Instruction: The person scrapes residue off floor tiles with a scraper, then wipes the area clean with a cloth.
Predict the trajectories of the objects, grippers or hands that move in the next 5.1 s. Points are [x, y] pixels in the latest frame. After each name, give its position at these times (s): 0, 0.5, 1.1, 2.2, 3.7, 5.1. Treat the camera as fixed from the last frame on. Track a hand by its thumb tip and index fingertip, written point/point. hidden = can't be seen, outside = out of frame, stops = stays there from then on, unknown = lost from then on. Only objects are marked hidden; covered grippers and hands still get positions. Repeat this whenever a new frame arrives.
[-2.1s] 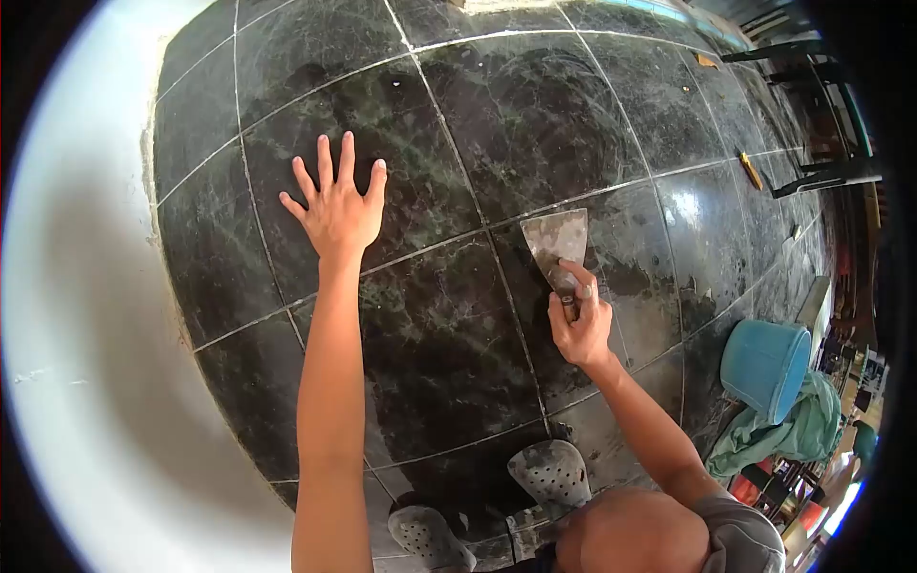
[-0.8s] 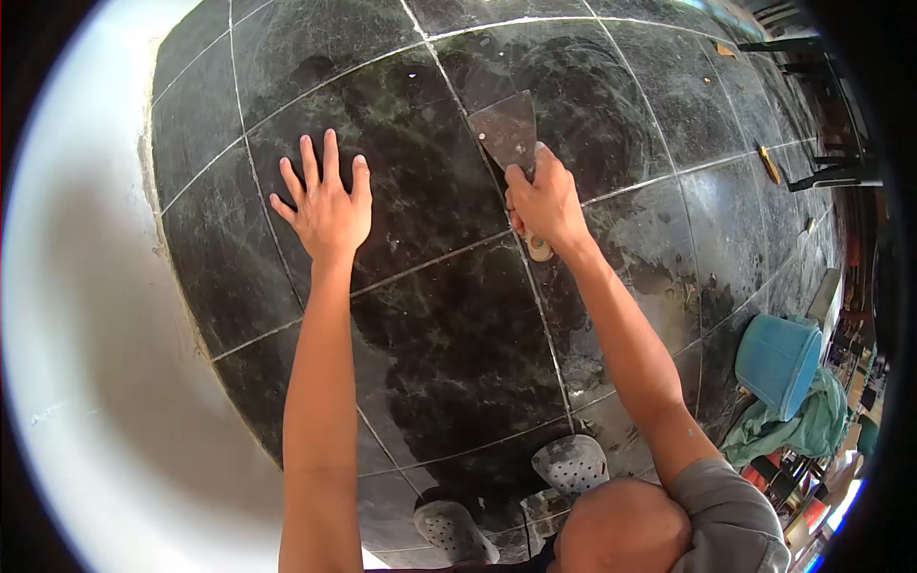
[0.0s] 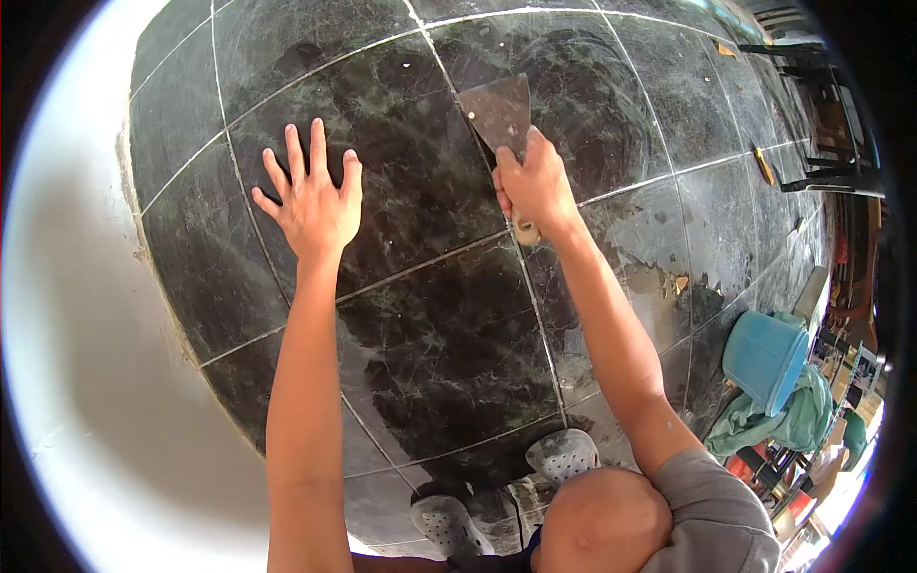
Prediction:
metal scraper with wooden handle: [507, 143] [552, 242] [582, 381] [562, 313] [566, 302] [569, 331]
left hand: [350, 155]/[314, 122] [349, 155]/[314, 121] [398, 391]/[383, 351] [408, 415]/[391, 373] unknown
right hand: [506, 154]/[514, 161] [543, 266]/[566, 235] [576, 401]/[594, 383] [554, 326]/[566, 323] [561, 315]/[578, 296] [564, 348]/[585, 325]

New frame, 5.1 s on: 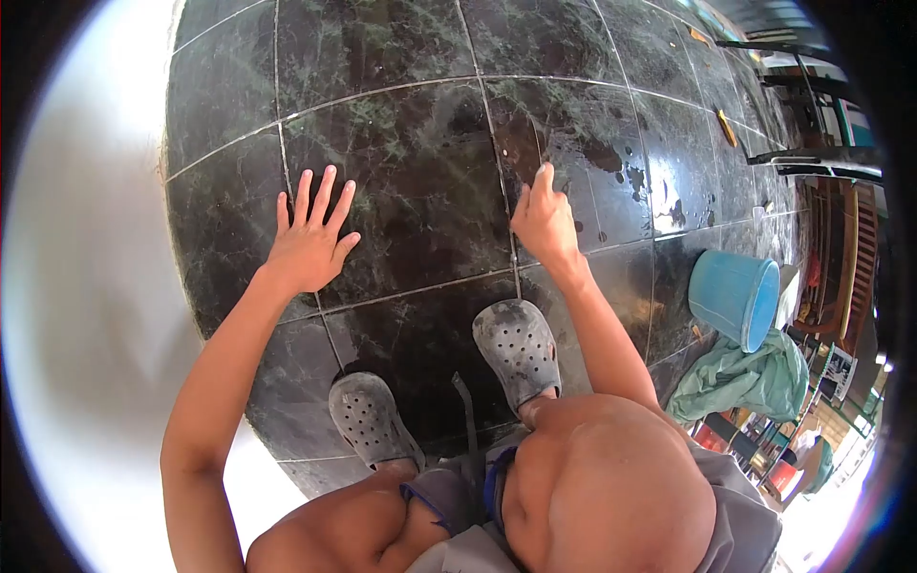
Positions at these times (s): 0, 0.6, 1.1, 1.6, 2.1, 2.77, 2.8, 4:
metal scraper with wooden handle: [526, 172] [539, 165] [539, 207] [527, 155] [534, 209] [550, 240] [549, 230] [531, 210]
right hand: [521, 188]/[542, 170] [532, 185]/[555, 160] [532, 234]/[545, 215] [521, 178]/[533, 162] [532, 227]/[552, 203] [550, 252]/[566, 227] [550, 245]/[566, 220] [531, 240]/[549, 216]

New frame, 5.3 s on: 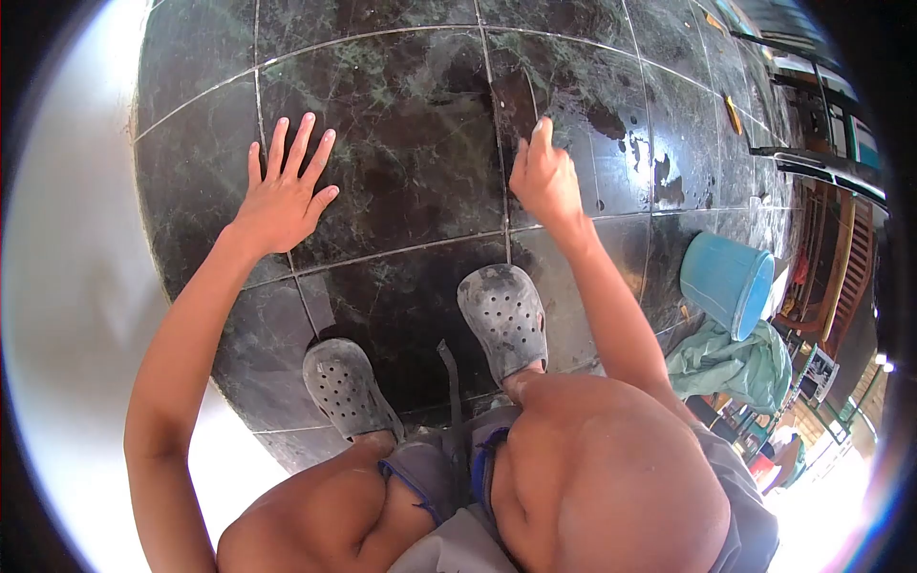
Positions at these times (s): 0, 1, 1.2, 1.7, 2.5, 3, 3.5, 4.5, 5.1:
metal scraper with wooden handle: [523, 125] [544, 266] [543, 238] [543, 244] [529, 151] [535, 158] [614, 140] [615, 132] [464, 59]
right hand: [521, 147]/[543, 124] [542, 289]/[561, 267] [540, 263]/[559, 242] [541, 267]/[560, 246] [525, 168]/[549, 143] [529, 177]/[551, 150] [600, 147]/[621, 149] [601, 142]/[617, 138] [471, 76]/[465, 42]

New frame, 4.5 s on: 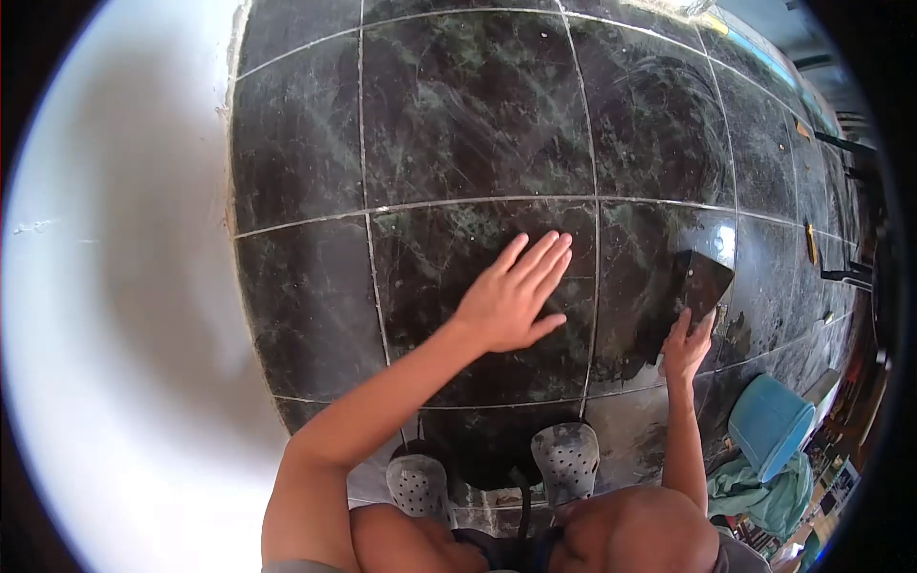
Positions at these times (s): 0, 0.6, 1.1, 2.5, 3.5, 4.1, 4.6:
metal scraper with wooden handle: [699, 297] [577, 250] [581, 186] [527, 106] [452, 98] [460, 100] [461, 99]
left hand: [563, 321]/[562, 255] [415, 209]/[374, 161] [466, 130]/[423, 81] [415, 120]/[394, 93] unknown
right hand: [685, 308]/[700, 300] [581, 269]/[581, 230] [576, 209]/[591, 170] [517, 123]/[534, 88] [432, 98]/[462, 69] [441, 100]/[465, 71] [443, 100]/[463, 69]

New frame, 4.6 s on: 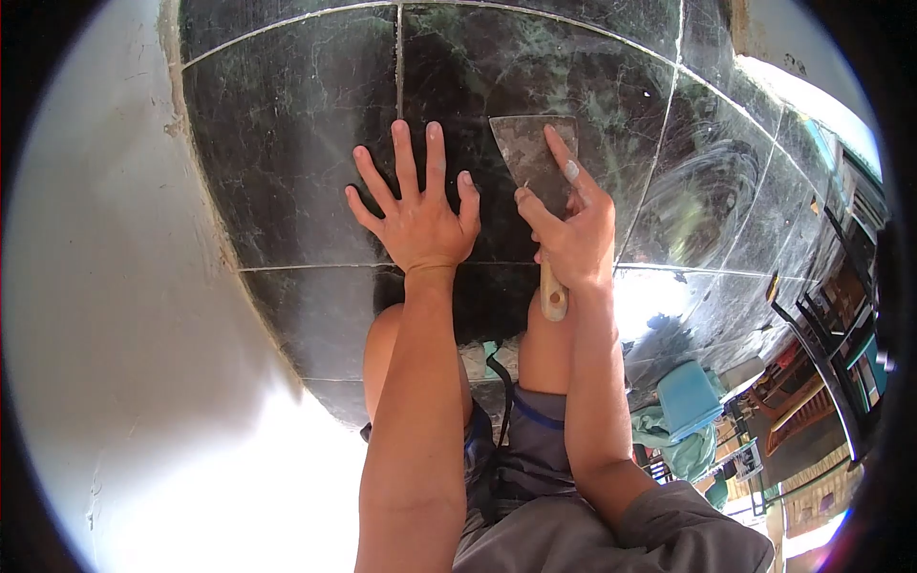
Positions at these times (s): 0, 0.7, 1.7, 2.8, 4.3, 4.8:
metal scraper with wooden handle: [543, 193] [543, 190] [534, 180] [536, 180] [632, 154] [622, 142]
right hand: [523, 192]/[549, 130] [523, 191]/[546, 130] [521, 200]/[503, 150] [519, 193]/[500, 162] [629, 141]/[631, 122] [624, 133]/[627, 124]

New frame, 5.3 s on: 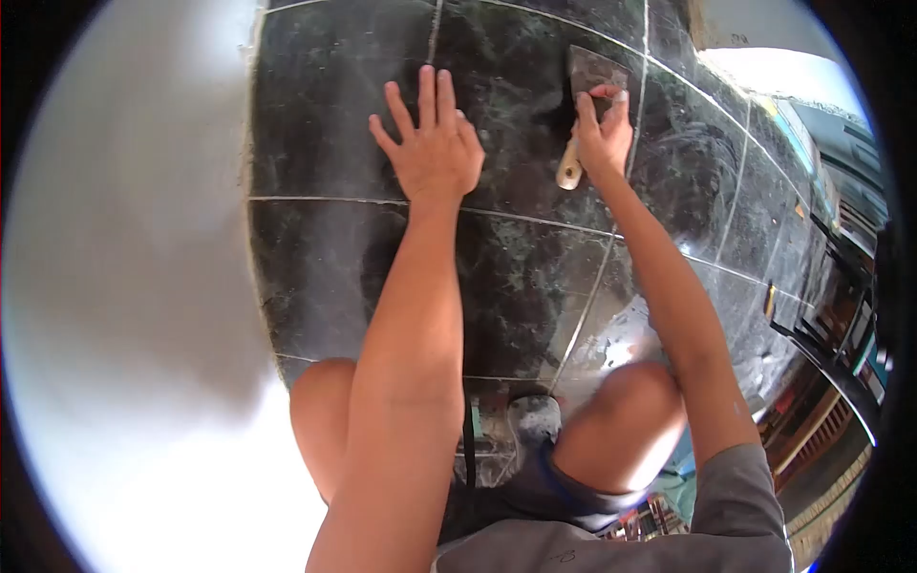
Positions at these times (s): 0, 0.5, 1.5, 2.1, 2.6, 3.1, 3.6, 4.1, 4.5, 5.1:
metal scraper with wooden handle: [590, 105] [570, 174] [560, 265] [462, 274] [467, 271] [572, 287] [534, 282] [530, 281] [532, 289] [517, 282]
left hand: [460, 114]/[445, 71] [482, 151]/[446, 107] [481, 334]/[460, 305] [482, 331]/[459, 300] [483, 330]/[459, 297] unknown
right hand: [582, 95]/[594, 95] [546, 176]/[578, 153] [546, 282]/[556, 219] [469, 284]/[459, 243] [478, 282]/[468, 241] [579, 299]/[572, 262] [541, 291]/[528, 253] [538, 291]/[523, 255] [539, 305]/[526, 264] [523, 296]/[506, 256]

